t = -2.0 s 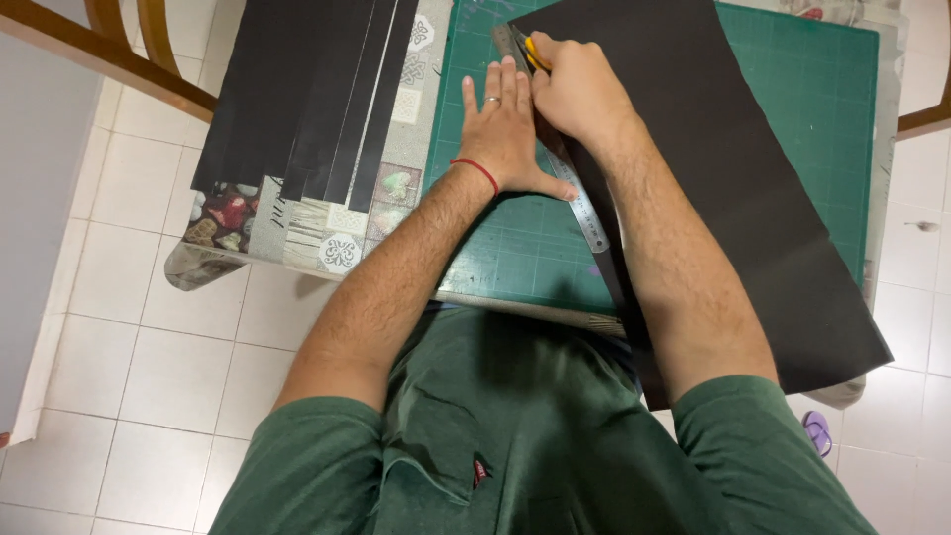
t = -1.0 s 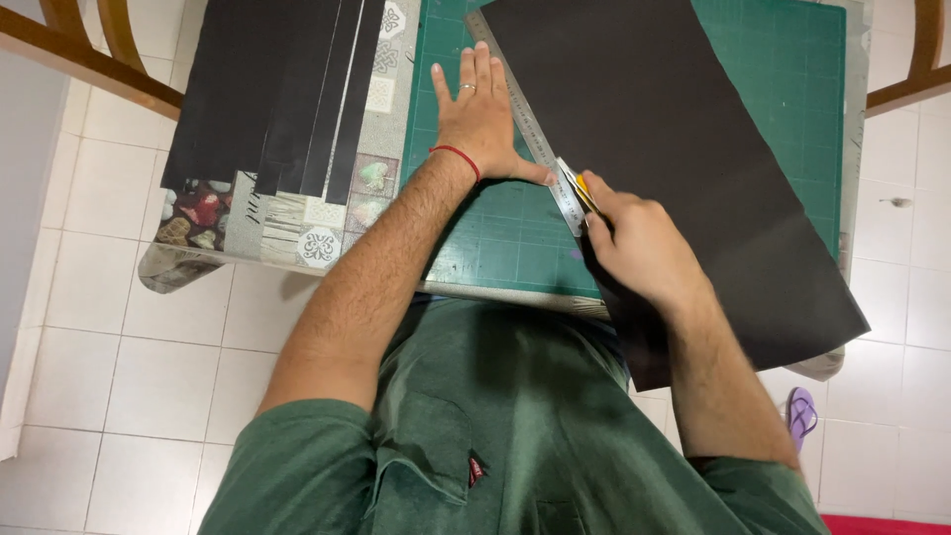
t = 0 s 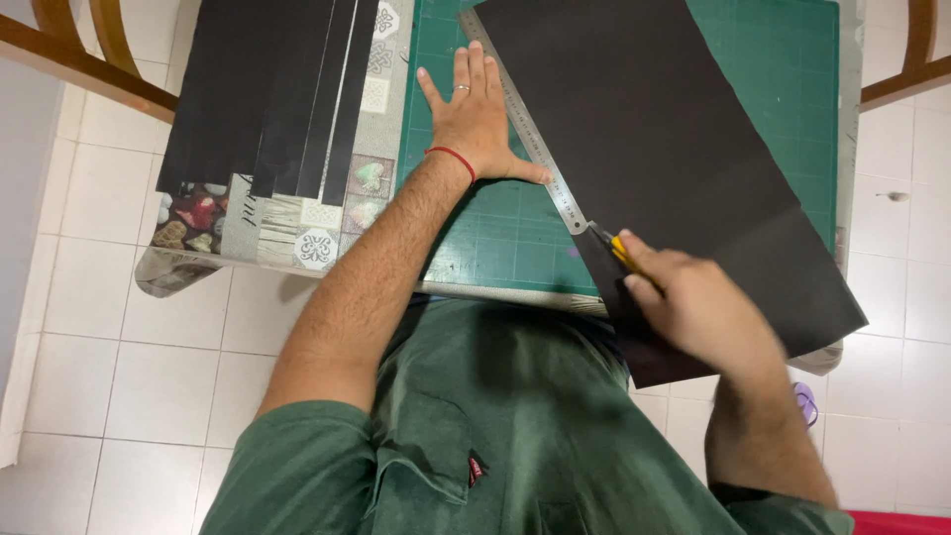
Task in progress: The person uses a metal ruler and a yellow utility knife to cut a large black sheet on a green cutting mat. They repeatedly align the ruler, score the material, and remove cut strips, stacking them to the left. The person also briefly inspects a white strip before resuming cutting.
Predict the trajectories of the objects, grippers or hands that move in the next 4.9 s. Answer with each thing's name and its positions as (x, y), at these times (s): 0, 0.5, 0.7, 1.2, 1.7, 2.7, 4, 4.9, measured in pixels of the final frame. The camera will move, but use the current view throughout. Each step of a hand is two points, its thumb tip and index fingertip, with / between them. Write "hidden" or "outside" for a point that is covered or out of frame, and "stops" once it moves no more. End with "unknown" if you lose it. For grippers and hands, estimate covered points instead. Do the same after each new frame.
yellow utility knife: (624, 253) (506, 31) (500, 25) (496, 27) (516, 64) (610, 243) (666, 221) (635, 144)
metal ruler: (525, 123) (527, 125) (526, 125) (525, 126) (524, 123) (526, 123) (525, 120) (534, 159)
large black sheet: (669, 163) (669, 163) (669, 163) (669, 163) (669, 163) (669, 163) (671, 178) (646, 129)
left hand: (553, 185)/(487, 56) (553, 186)/(489, 57) (553, 184)/(490, 55) (553, 184)/(489, 54) (554, 184)/(488, 55) (557, 183)/(489, 55) (549, 204)/(568, 190) (585, 253)/(576, 256)
right hand: (635, 282)/(626, 233) (516, 60)/(509, 12) (510, 50)/(501, 7) (510, 49)/(494, 10) (534, 86)/(517, 66) (626, 277)/(616, 229) (653, 241)/(671, 230) (624, 168)/(644, 153)

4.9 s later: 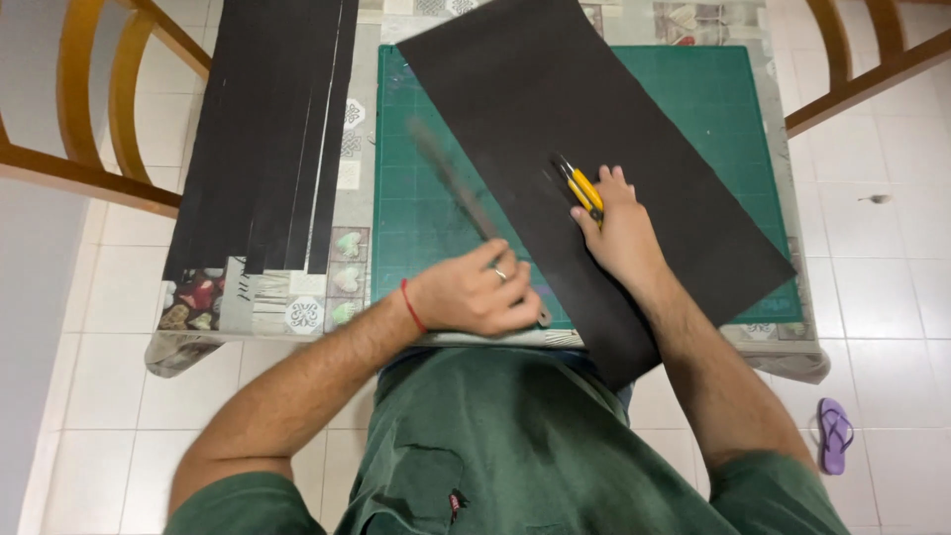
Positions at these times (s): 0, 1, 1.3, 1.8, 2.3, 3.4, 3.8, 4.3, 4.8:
yellow utility knife: (581, 189) (628, 162) (607, 176) (616, 199) (611, 203) (611, 193) (578, 151) (585, 245) (562, 267)
metal ruler: (475, 215) (573, 167) (563, 196) (566, 209) (566, 216) (564, 208) (535, 164) (548, 250) (528, 254)
large black sheet: (587, 175) (584, 164) (595, 186) (595, 198) (594, 208) (595, 206) (566, 173) (559, 150) (550, 149)
left hand: (532, 291)/(527, 295) (493, 171)/(455, 120) (501, 217)/(466, 175) (408, 113)/(393, 96) (392, 99)/(387, 89) (368, 106)/(390, 89) (527, 244)/(474, 177) (510, 232)/(458, 148) (497, 212)/(449, 145)
right hand: (575, 211)/(591, 196) (579, 200)/(607, 187) (580, 220)/(601, 206) (584, 235)/(604, 223) (580, 239)/(601, 227) (578, 232)/(599, 221) (547, 192)/(566, 181) (564, 268)/(576, 259) (551, 283)/(561, 267)

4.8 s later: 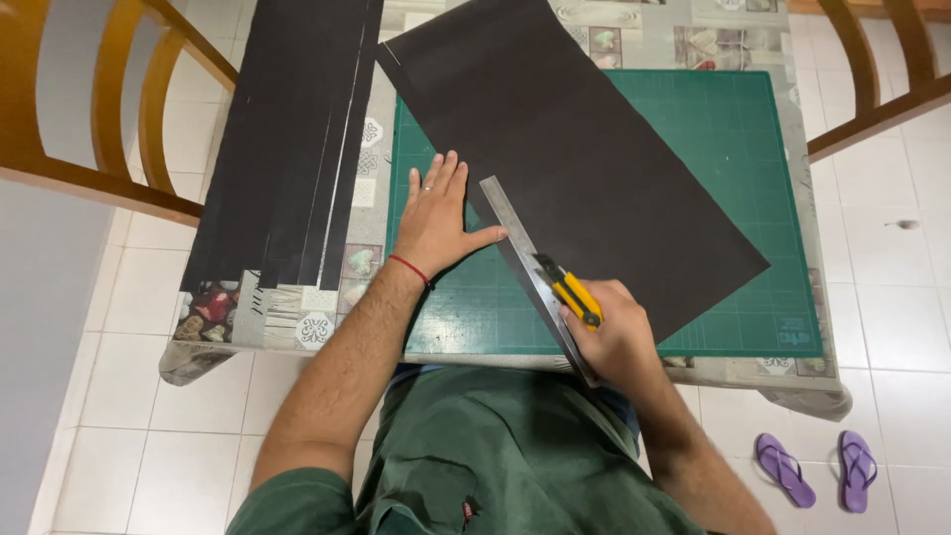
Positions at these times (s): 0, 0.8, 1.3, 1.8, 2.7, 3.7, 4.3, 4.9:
yellow utility knife: (574, 294) (589, 365) (596, 349) (626, 368) (613, 347) stops
large black sheet: (565, 175) (566, 174) (574, 163) (584, 160) stops
left hand: (509, 236)/(464, 167) (511, 231)/(473, 162) (515, 224)/(478, 155) (514, 232)/(477, 152) (518, 219)/(477, 152) stops
right hand: (563, 310)/(572, 294) (585, 381)/(590, 362) (583, 367)/(602, 352) (600, 379)/(619, 358) (582, 356)/(612, 352) stops

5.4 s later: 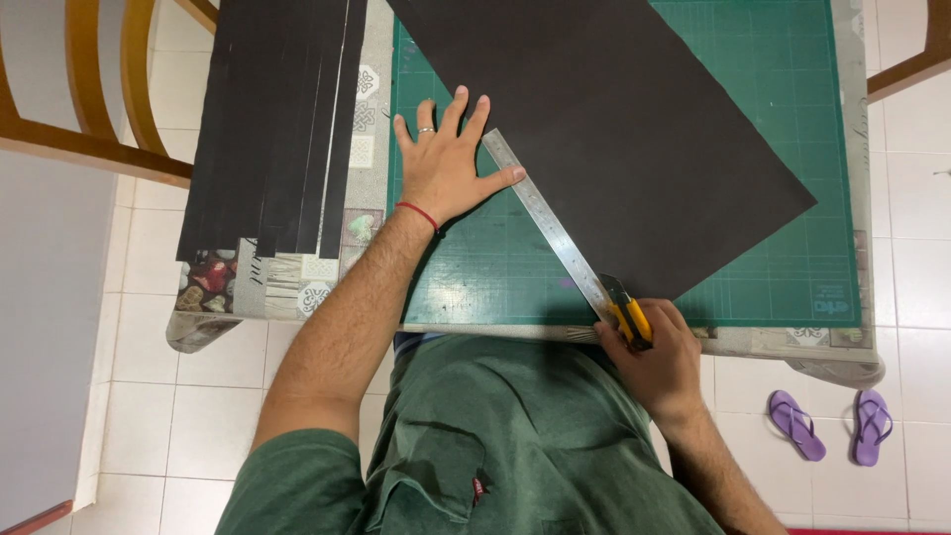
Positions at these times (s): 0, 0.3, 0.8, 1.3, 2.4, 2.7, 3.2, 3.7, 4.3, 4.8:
yellow utility knife: (630, 317) (630, 316) (630, 316) (629, 316) (628, 314) (629, 312) (637, 306) (638, 307) (650, 307) (642, 295)
metal ruler: (551, 230) (552, 230) (551, 230) (553, 231) (555, 220) (558, 218) (562, 214) (563, 217) (567, 209) (566, 210)
left hand: (526, 172)/(484, 99) (526, 171)/(484, 100) (527, 172)/(483, 100) (504, 96)/(462, 43) (496, 97)/(503, 60) (508, 149)/(518, 97) (509, 139)/(519, 109) (511, 138)/(521, 120) (504, 120)/(516, 103) (503, 120)/(515, 103)
right hand: (602, 326)/(627, 314) (602, 326)/(627, 317) (601, 326)/(626, 314) (602, 325)/(627, 313) (602, 326)/(625, 315) (602, 326)/(628, 312) (604, 324)/(636, 309) (608, 321)/(631, 310) (619, 325)/(647, 311) (622, 315)/(652, 328)

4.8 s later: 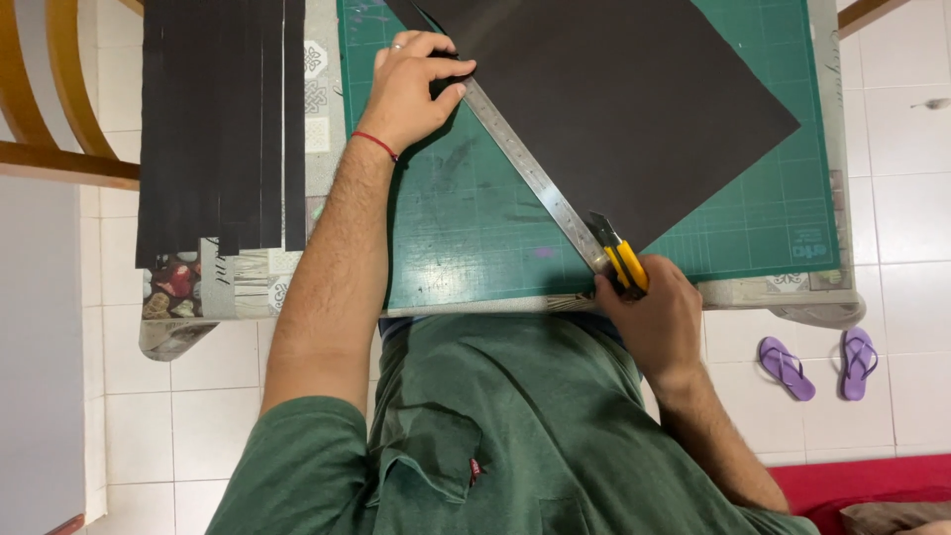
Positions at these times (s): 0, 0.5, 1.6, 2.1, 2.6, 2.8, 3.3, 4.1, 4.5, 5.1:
yellow utility knife: (621, 259) (617, 263) (490, 98) (481, 92) (477, 93) (477, 93) (475, 92) (480, 106) (516, 157) (591, 262)
metal ruler: (536, 177) (532, 176) (515, 181) stops
left hand: (463, 87)/(474, 68) (475, 101)/(469, 62) (535, 215)/(465, 112) stops
right hand: (602, 280)/(633, 291) (598, 285)/(626, 281) (494, 117)/(487, 74) (492, 114)/(482, 72) (490, 117)/(480, 76) (490, 117)/(481, 75) (490, 116)/(477, 78) (494, 131)/(482, 94) (528, 185)/(511, 146) (610, 298)/(596, 247)

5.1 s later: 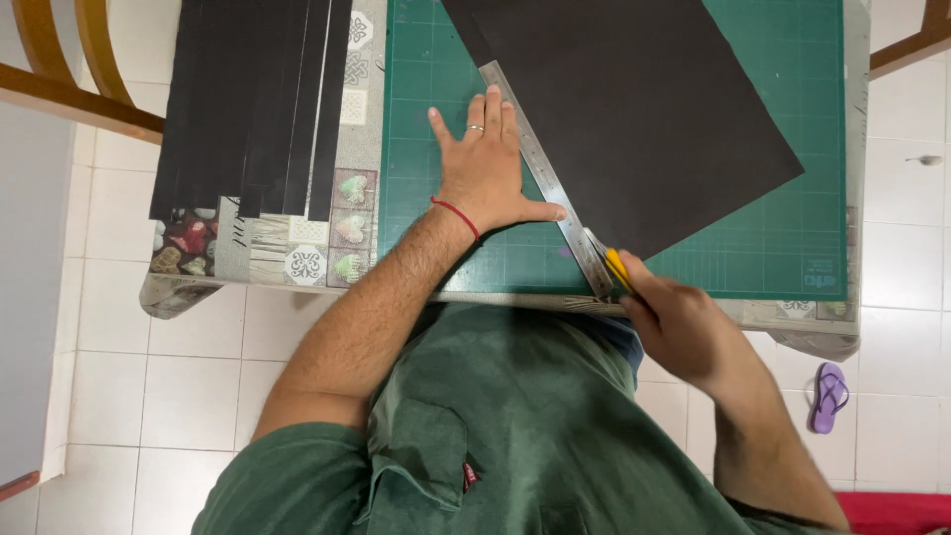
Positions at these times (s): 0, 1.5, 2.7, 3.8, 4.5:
yellow utility knife: (617, 267) (660, 202) (525, 91) (600, 235) (684, 277)
right hand: (632, 305)/(623, 254) (650, 220)/(674, 210) (532, 110)/(523, 68) (619, 269)/(606, 225) (685, 303)/(682, 249)

